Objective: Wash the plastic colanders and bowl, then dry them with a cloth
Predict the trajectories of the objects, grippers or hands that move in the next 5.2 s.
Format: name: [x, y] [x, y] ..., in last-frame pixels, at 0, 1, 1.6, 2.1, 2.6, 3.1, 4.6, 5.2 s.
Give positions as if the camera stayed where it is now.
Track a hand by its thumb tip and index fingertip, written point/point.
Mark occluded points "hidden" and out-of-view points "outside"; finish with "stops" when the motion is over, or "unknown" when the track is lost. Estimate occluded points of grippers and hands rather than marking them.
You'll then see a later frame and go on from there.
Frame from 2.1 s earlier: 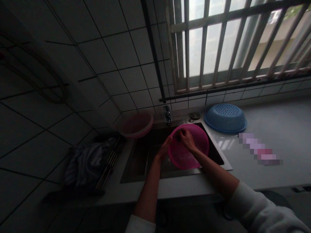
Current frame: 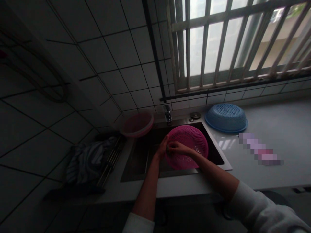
green scouring sponge: [169, 150] [171, 143] [172, 149] [173, 147] [172, 141] [174, 141] [178, 135] [177, 136]
left hand: [169, 136]/[172, 136] [169, 134]/[174, 135] [171, 137]/[174, 137] [172, 137]/[174, 137] [170, 136]/[173, 135] [170, 136]/[171, 136] [174, 138]/[175, 133] [174, 138]/[175, 133]
right hand: [167, 151]/[168, 152] [171, 142]/[171, 143] [169, 151]/[169, 148] [171, 147]/[169, 146] [172, 140]/[172, 140] [174, 137]/[174, 137] [179, 131]/[180, 132] [178, 132]/[178, 133]

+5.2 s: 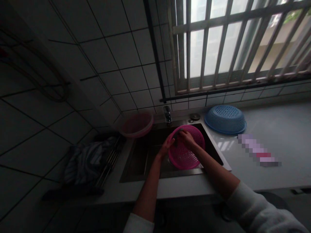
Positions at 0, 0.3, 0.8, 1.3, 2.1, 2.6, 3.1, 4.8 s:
green scouring sponge: [177, 137] [171, 148] [170, 152] [172, 151] [172, 147] [171, 148] [173, 150] [173, 154]
left hand: [175, 139]/[175, 134] [173, 139]/[175, 134] [173, 139]/[174, 135] [172, 138]/[168, 133] [173, 139]/[174, 136] [173, 139]/[174, 135] [171, 138]/[174, 135] [169, 136]/[172, 137]
right hand: [178, 133]/[178, 134] [173, 140]/[173, 139] [171, 144]/[170, 143] [170, 149]/[170, 148] [172, 141]/[171, 139] [172, 144]/[171, 142] stops

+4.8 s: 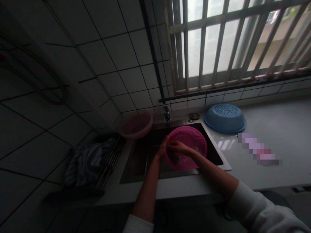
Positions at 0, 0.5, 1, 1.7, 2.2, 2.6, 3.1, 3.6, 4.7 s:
green scouring sponge: [173, 154] [171, 153] [170, 154] [171, 147] [173, 153] [171, 145] [172, 137] stops
right hand: [169, 144]/[170, 144] [168, 152]/[168, 150] [168, 152]/[169, 152] [171, 144]/[171, 141] [170, 151]/[169, 147] [171, 148]/[170, 145] [172, 141]/[171, 139] [173, 139]/[173, 136] [175, 137]/[174, 134]

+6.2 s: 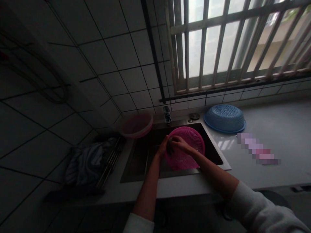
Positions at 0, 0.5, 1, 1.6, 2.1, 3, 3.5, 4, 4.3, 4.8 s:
green scouring sponge: [170, 146] [168, 152] [170, 148] [171, 148] [174, 139] [171, 155] [169, 155] [172, 145] [173, 139] [170, 146]
right hand: [171, 143]/[171, 142] [169, 150]/[168, 149] [172, 152]/[169, 149] [170, 150]/[169, 146] [175, 139]/[174, 137] [171, 149]/[168, 146] [169, 157]/[167, 155] unknown

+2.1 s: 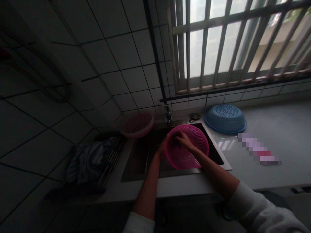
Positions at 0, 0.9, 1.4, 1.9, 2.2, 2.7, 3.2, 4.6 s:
green scouring sponge: [174, 138] [171, 154] [169, 154] [172, 144] [173, 138] [170, 146] [171, 148] [174, 138]
right hand: [175, 139]/[174, 136] [172, 149]/[169, 145] [169, 157]/[167, 154] unknown

